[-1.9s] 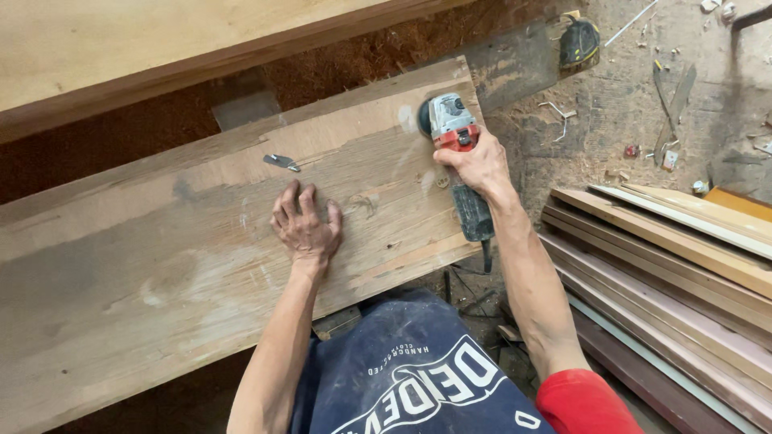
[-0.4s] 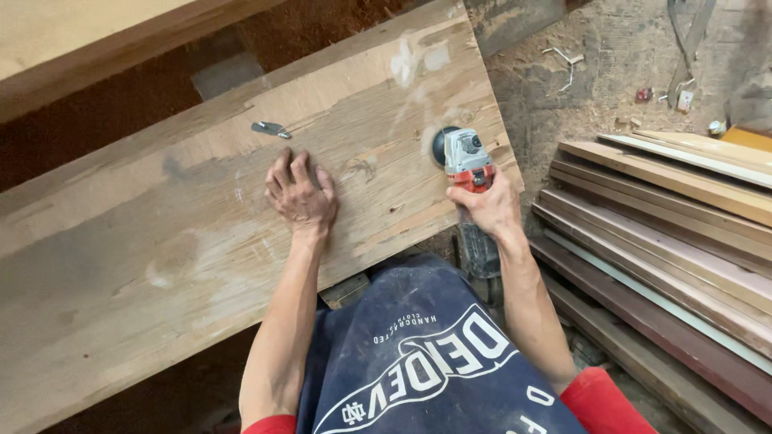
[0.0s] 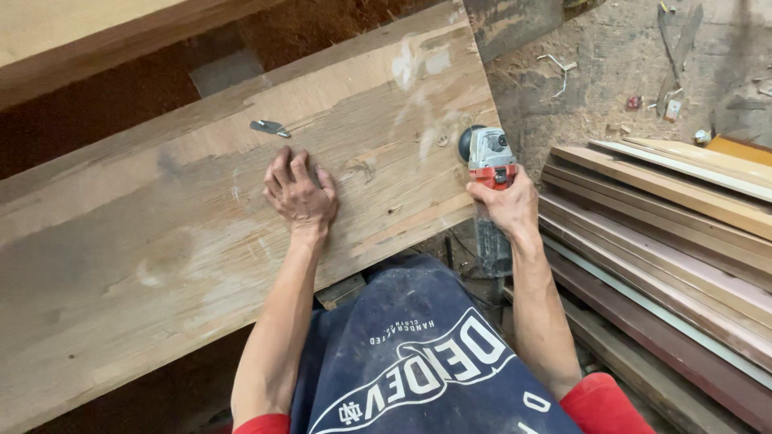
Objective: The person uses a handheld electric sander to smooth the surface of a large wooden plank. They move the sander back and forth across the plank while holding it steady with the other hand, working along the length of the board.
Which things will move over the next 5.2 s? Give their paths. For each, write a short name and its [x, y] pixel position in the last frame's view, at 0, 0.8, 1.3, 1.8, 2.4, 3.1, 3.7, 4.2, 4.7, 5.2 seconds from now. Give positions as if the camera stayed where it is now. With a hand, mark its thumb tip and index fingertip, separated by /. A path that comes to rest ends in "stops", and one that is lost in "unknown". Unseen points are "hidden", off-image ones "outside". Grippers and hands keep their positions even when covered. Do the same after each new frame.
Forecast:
gray and red electric sander: [492, 189] [485, 184] [490, 188] [472, 184] [492, 166] [446, 188] [475, 181] [499, 163] [488, 166] [456, 198]
right hand: [469, 184]/[492, 170] [467, 184]/[492, 168] [466, 187]/[494, 168] [453, 188]/[479, 168] [476, 166]/[493, 150] [431, 193]/[453, 171] [456, 184]/[477, 165] [472, 167]/[495, 144] [472, 171]/[492, 153] [438, 211]/[460, 178]

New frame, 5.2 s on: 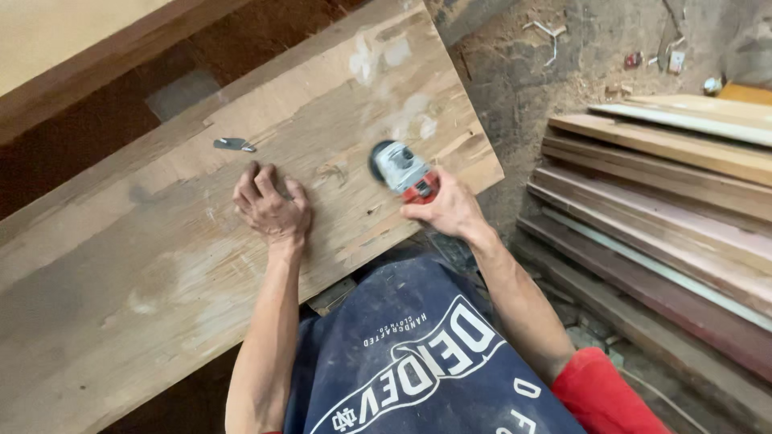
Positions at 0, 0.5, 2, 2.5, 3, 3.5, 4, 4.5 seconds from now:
gray and red electric sander: [422, 194] [470, 206] [351, 196] [323, 188] [413, 85] [405, 87] [389, 80] [434, 90]
left hand: [287, 182]/[270, 169] [287, 180]/[268, 166] [250, 198]/[239, 188] [216, 217]/[204, 208] [225, 210]/[212, 199] [230, 209]/[218, 199] [235, 209]/[224, 200] [229, 220]/[216, 211]
right hand: [404, 210]/[425, 173] [452, 212]/[473, 193] [331, 210]/[348, 182] [301, 201]/[323, 173] [393, 81]/[402, 75] [378, 89]/[390, 82] [366, 85]/[374, 73] [413, 89]/[418, 79]

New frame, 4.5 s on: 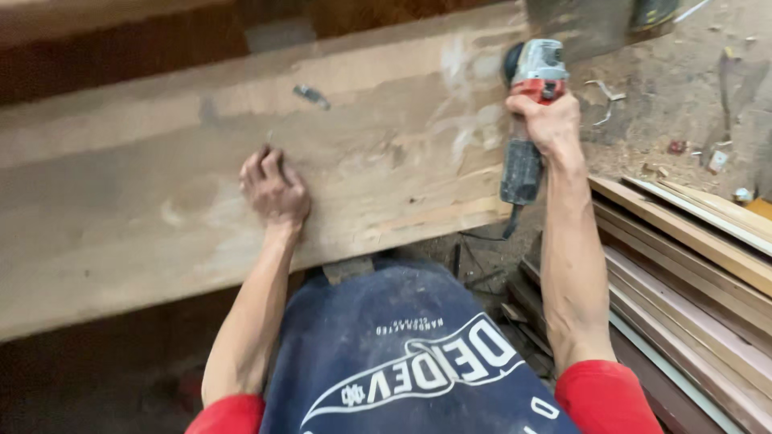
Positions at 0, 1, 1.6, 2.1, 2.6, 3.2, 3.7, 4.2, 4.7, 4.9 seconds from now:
gray and red electric sander: [532, 110] [440, 240] [461, 207] [314, 184] [416, 159] [356, 167] [424, 159] [420, 145] [380, 166] [360, 172]
left hand: [287, 165]/[279, 152] [299, 177]/[290, 152] [284, 177]/[272, 154] [235, 201]/[207, 186] [242, 193]/[211, 181] [248, 190]/[213, 176] [253, 197]/[220, 180] stops
right hand: [514, 102]/[520, 94] [420, 248]/[449, 226] [444, 206]/[456, 197] [293, 196]/[312, 171] [390, 156]/[402, 151] [334, 176]/[357, 159] [402, 155]/[411, 150] [400, 144]/[410, 143] [360, 171]/[376, 157] [338, 181]/[355, 160]

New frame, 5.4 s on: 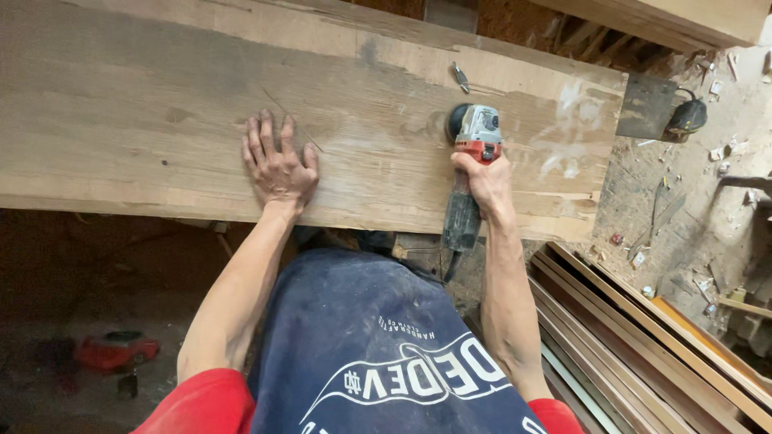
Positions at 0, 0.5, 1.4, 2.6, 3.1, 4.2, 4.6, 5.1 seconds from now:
gray and red electric sander: [472, 164] [454, 159] [415, 43] [504, 205] [505, 263] [583, 260] [507, 229] [396, 209]
left hand: [309, 147]/[287, 118] [312, 147]/[290, 116] [316, 140]/[294, 107] [321, 137]/[303, 103] [319, 137]/[300, 104] [368, 183]/[339, 149] [361, 178]/[330, 145] [278, 200]/[239, 179]
right hand: [451, 158]/[460, 154] [438, 153]/[449, 148] [393, 36]/[402, 36] [487, 201]/[497, 191] [491, 262]/[504, 250] [570, 253]/[573, 249] [491, 228]/[507, 216] [372, 214]/[390, 195]

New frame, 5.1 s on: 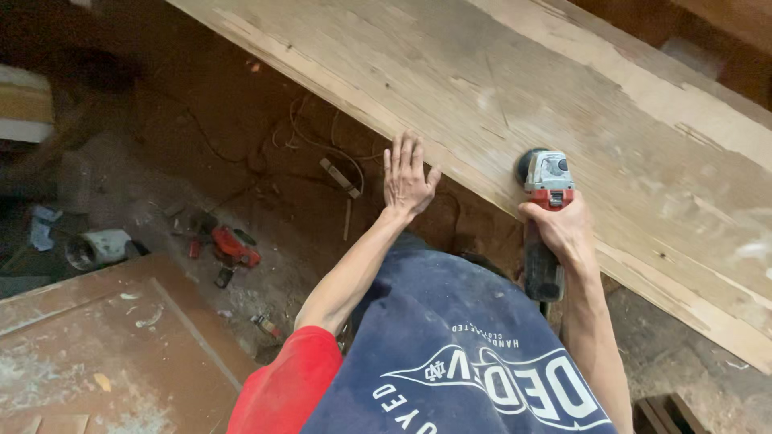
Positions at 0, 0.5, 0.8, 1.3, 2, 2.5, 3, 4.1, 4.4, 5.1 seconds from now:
gray and red electric sander: [548, 212] [455, 139] [452, 130] [662, 180] [523, 73] [500, 177] [370, 49] [350, 45] [349, 48] [359, 51]
left hand: [438, 167]/[418, 137] [387, 126]/[367, 103] [402, 116]/[384, 87] [408, 125]/[387, 85] [407, 133]/[384, 95] [334, 96]/[306, 51] outside outside outside [278, 5]/outside
right hand: [524, 206]/[545, 199] [433, 141]/[448, 132] [437, 130]/[455, 127] [654, 159]/[656, 165] [504, 69]/[516, 62] [487, 162]/[502, 157] [349, 36]/[372, 39] [333, 35]/[358, 33] [328, 37]/[353, 41] [342, 43]/[369, 47]

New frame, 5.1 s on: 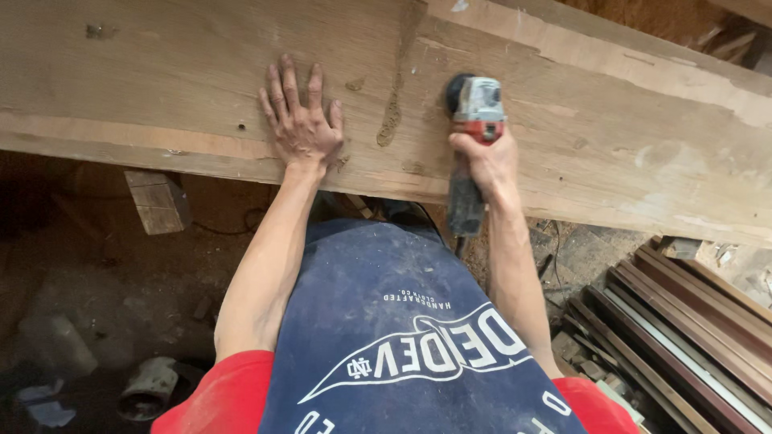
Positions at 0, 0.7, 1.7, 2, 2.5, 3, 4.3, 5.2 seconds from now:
gray and red electric sander: [473, 143] [468, 155] [539, 168] [528, 166] [510, 162] [459, 195] [467, 189] [431, 155]
left hand: [336, 104]/[316, 63] [334, 104]/[312, 64] [339, 100]/[319, 59] [343, 98]/[326, 55] [340, 95]/[321, 53] [334, 98]/[311, 60] [326, 96]/[304, 59] [323, 106]/[305, 76]
right hand: [458, 144]/[475, 132] [441, 152]/[456, 137] [522, 161]/[533, 154] [513, 163]/[521, 159] [498, 155]/[512, 142] [437, 202]/[456, 176] [438, 194]/[453, 167] [407, 167]/[417, 143]

